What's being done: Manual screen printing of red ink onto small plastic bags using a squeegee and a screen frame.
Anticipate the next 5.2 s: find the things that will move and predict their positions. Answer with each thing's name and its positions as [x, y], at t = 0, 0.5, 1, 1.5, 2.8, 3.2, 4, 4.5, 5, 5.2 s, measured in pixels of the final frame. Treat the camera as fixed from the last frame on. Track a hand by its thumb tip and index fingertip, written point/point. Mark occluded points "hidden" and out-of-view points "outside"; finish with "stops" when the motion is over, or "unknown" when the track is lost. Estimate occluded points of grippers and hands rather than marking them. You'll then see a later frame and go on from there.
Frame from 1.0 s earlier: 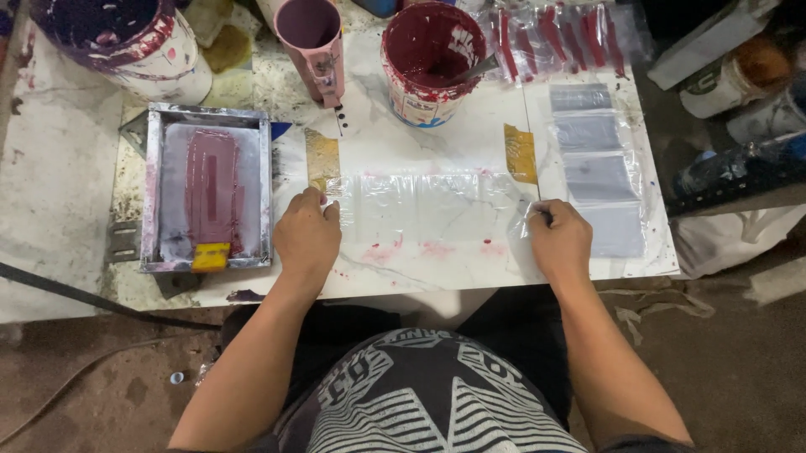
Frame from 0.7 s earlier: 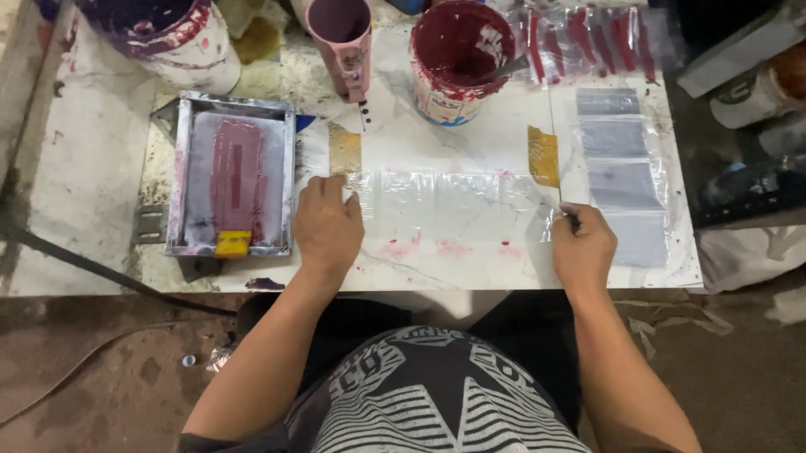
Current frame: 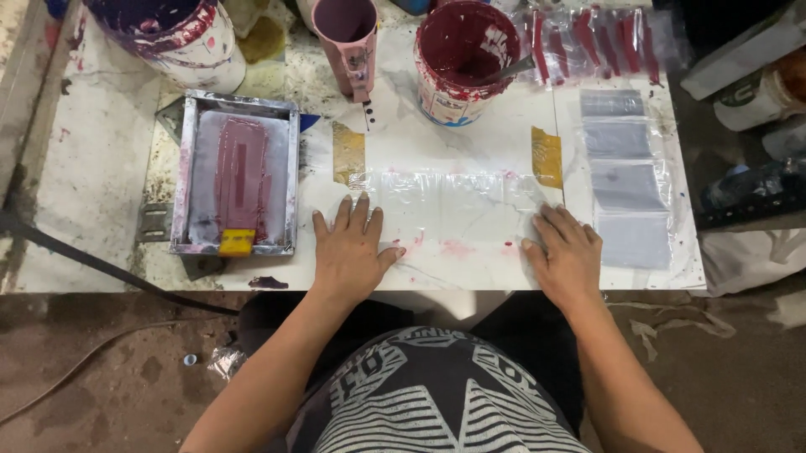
left hand: [402, 248]/[377, 213] [398, 250]/[376, 214] [396, 249]/[375, 215] [396, 248]/[373, 214] [392, 256]/[370, 225] [385, 258]/[362, 234] [404, 250]/[380, 213] stops

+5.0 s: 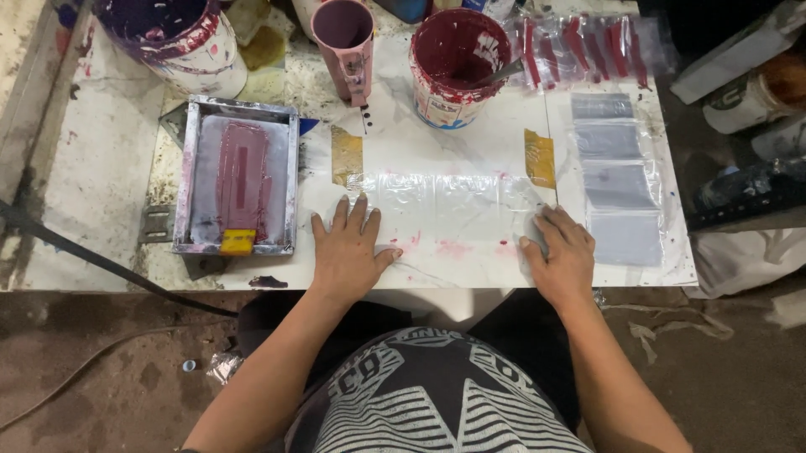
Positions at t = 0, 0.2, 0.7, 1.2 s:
left hand: [397, 249]/[374, 214] [397, 249]/[374, 214] [401, 245]/[378, 210] [333, 200]/[309, 177]

